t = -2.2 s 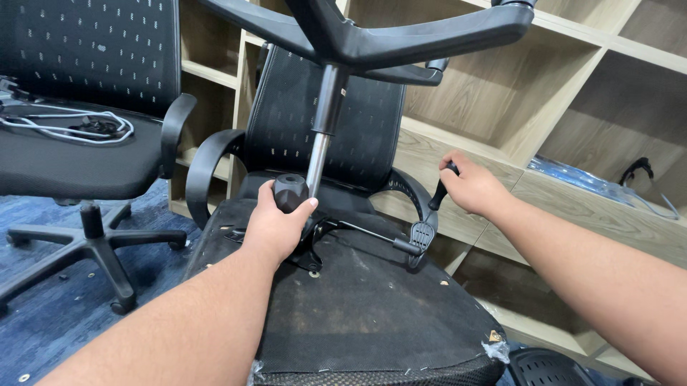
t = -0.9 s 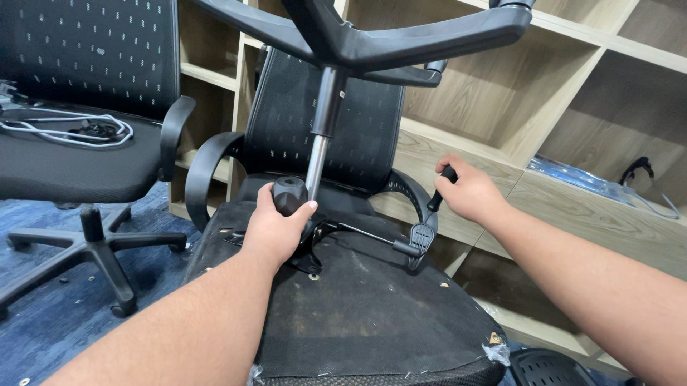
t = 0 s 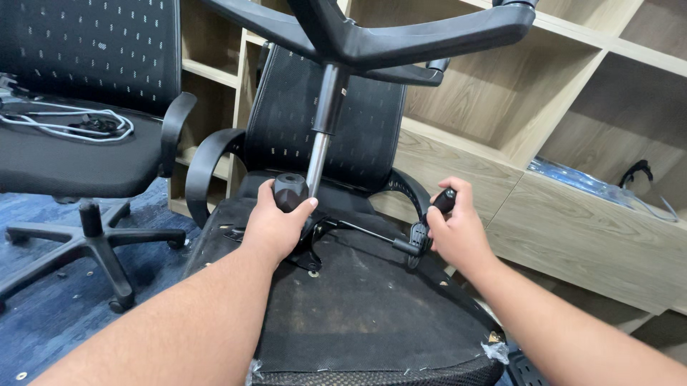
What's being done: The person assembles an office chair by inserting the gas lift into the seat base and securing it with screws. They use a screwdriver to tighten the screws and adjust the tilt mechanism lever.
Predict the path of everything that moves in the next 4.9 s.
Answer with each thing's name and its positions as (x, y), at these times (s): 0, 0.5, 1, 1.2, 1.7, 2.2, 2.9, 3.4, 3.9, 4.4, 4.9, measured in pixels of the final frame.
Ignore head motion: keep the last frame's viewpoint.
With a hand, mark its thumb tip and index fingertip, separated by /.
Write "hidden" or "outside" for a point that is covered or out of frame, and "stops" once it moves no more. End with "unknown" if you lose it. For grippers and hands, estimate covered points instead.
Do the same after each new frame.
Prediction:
black-handled screwdriver: (440, 207) (472, 221) (463, 233) (456, 236) (471, 234) (466, 233) (465, 233) (465, 234) (463, 233) (438, 189) (431, 187)
right hand: (430, 212)/(443, 185) (482, 220)/(510, 208) (472, 224)/(493, 215) (466, 229)/(485, 223) (480, 223)/(508, 219) (475, 223)/(500, 220) (474, 224)/(495, 217) (476, 224)/(495, 221) (474, 222)/(495, 213) (434, 178)/(448, 154) (424, 169)/(437, 154)

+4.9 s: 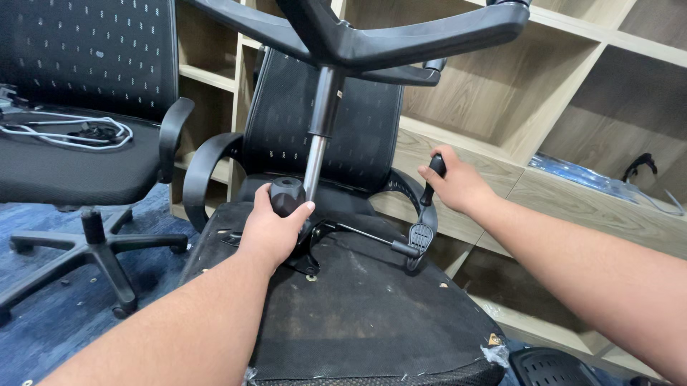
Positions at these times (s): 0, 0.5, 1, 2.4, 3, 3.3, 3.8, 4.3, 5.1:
right hand: (422, 171)/(436, 155) (432, 172)/(436, 162) (426, 174)/(431, 166) (436, 176)/(443, 167) (432, 173)/(442, 169) (436, 173)/(441, 164) (432, 178)/(441, 163) (430, 175)/(442, 166) (439, 178)/(442, 168)

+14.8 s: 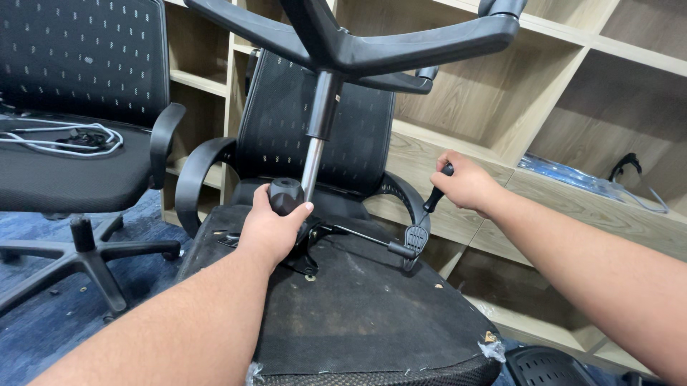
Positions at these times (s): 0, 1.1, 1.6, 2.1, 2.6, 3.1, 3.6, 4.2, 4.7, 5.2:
black-handled screwdriver: (435, 196) (435, 197) (437, 196) (433, 201) (437, 195) (437, 246) (440, 265) (443, 267) (443, 268) (438, 276)
right hand: (433, 178)/(438, 173) (431, 179)/(438, 174) (438, 177)/(448, 166) (420, 178)/(433, 187) (447, 181)/(465, 182) (454, 241)/(453, 245) (456, 261)/(456, 268) (461, 262)/(461, 269) (464, 263)/(465, 268) (461, 269)/(461, 274)

